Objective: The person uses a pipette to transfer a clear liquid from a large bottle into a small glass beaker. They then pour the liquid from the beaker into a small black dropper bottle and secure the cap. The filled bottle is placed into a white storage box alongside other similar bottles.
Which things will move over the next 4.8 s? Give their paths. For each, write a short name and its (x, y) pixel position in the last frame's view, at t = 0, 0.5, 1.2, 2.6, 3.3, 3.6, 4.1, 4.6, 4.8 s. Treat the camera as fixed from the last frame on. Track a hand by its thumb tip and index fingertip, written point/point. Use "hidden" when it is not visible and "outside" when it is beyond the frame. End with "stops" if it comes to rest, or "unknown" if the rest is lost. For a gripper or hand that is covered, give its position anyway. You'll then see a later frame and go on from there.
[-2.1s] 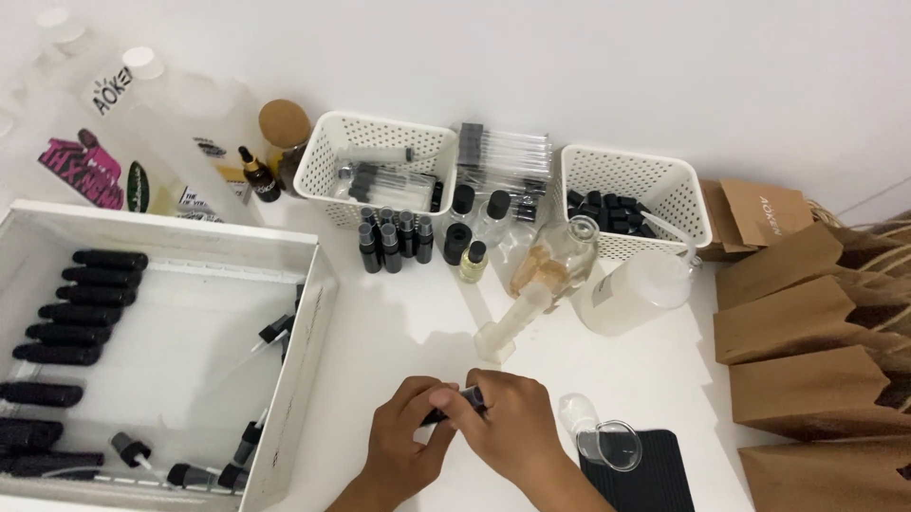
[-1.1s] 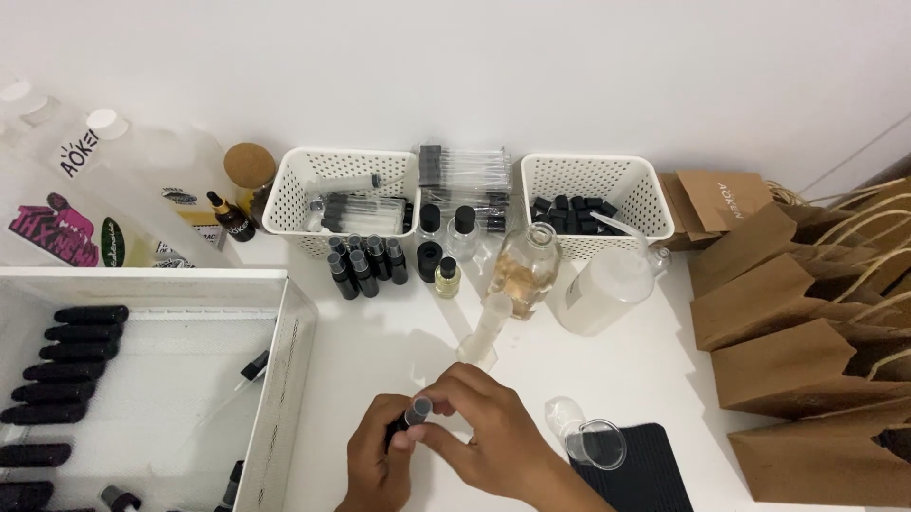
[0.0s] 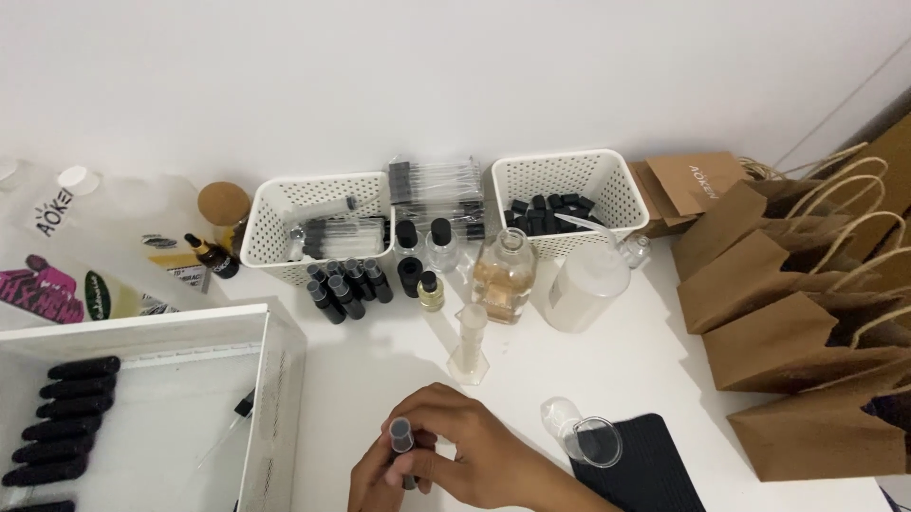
small black spray bottle: (406, 458) (394, 437) (407, 454) (412, 431) (435, 442) (434, 440) outside (456, 456) (466, 485)
small clear plastic cap: (400, 432) (399, 416) (399, 416) (413, 395) (428, 397) (415, 414) (435, 454) (433, 413) (437, 453)
left hand: (392, 428)/(426, 443) (396, 443)/(393, 411) (398, 467)/(426, 469) (404, 445)/(428, 397) (354, 439)/(377, 419) (371, 456)/(394, 387) (403, 489)/(458, 466) (403, 437)/(454, 397) (410, 493)/(464, 412)
right hand: (393, 463)/(390, 455) (387, 439)/(384, 419) (400, 437)/(383, 441) (404, 425)/(386, 426) (424, 429)/(422, 419) (414, 448)/(419, 436) (467, 485)/outside (463, 437)/(422, 391) (473, 468)/(418, 437)

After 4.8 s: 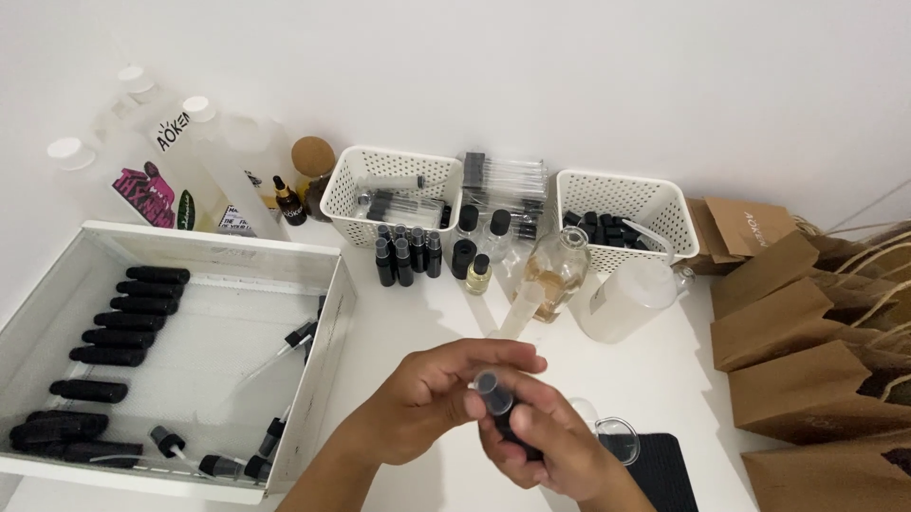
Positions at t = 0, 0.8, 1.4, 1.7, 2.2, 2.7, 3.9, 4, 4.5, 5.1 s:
small black spray bottle: (512, 421) (492, 372) (534, 413) (529, 417) (616, 373) (610, 405) (668, 457) (667, 465) (678, 459) (710, 464)
small clear plastic cap: (491, 390) (477, 344) hidden hidden hidden hidden (391, 224) (391, 223) (397, 225) (387, 224)
left hand: (481, 400)/(526, 355) (485, 349)/(494, 327) (530, 411)/(503, 394) (488, 417)/(505, 425) (446, 371)/(443, 385) (440, 335)/(438, 351) (378, 198)/(407, 221) (372, 196)/(404, 223) (375, 193)/(417, 219) (363, 191)/(400, 218)
right hand: (517, 412)/(463, 384) (489, 380)/(498, 342) (525, 426)/(542, 407) (541, 425)/(544, 417) (622, 354)/(604, 296) (620, 387)/(631, 333) (658, 447)/(703, 433) (662, 453)/(695, 444) (675, 445)/(714, 437) (706, 452)/(768, 441)

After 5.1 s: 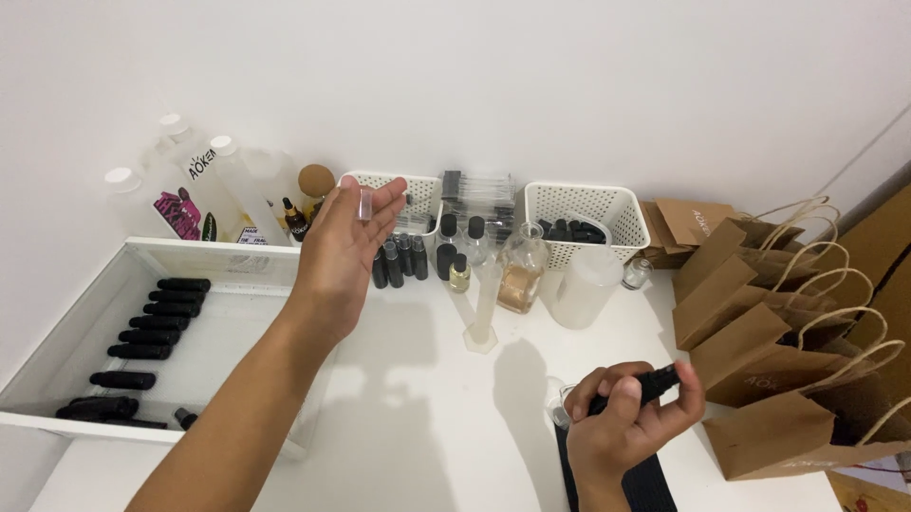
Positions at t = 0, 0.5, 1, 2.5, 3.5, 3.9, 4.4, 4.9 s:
small black spray bottle: (633, 391) (627, 387) (621, 380) (484, 328) (629, 389) (531, 379) (487, 399) (498, 407)
small clear plastic cap: (364, 206) (371, 210) (369, 219) (433, 308) (322, 260) (464, 325) (459, 366) (489, 395)
left hand: (346, 181)/(374, 202) (356, 187)/(382, 211) (365, 195)/(390, 197) (446, 316)/(439, 306) (320, 261)/(327, 254) (482, 342)/(475, 320) (477, 394)/(472, 369) (493, 409)/(485, 381)
right hand: (631, 383)/(674, 366) (626, 379)/(663, 365) (619, 370)/(653, 350) (469, 341)/(476, 288) (625, 386)/(668, 362) (514, 390)/(532, 337) (471, 402)/(459, 350) (484, 418)/(485, 382)

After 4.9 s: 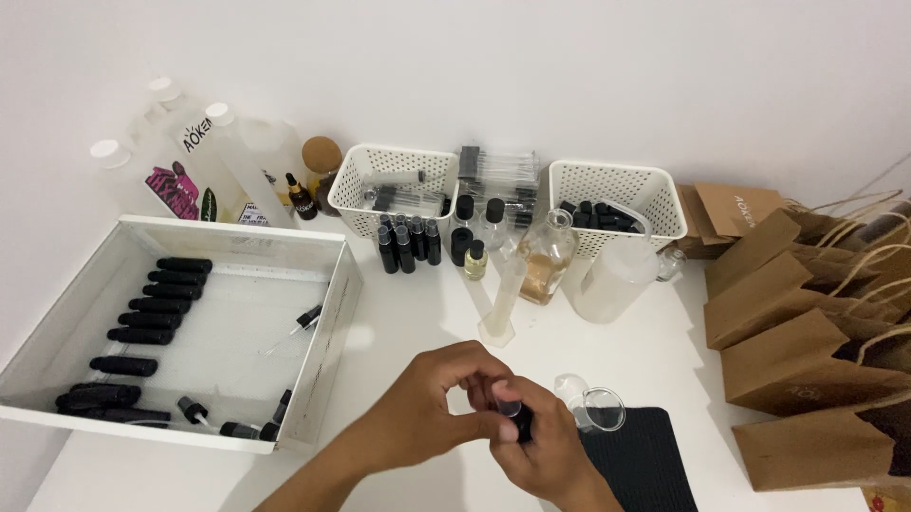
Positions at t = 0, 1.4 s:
small black spray bottle: (520, 421) (418, 271)
small clear plastic cap: (510, 407) (403, 258)
left hand: (518, 432)/(508, 397) (417, 265)/(417, 260)
right hand: (502, 426)/(504, 389) (465, 451)/(457, 418)

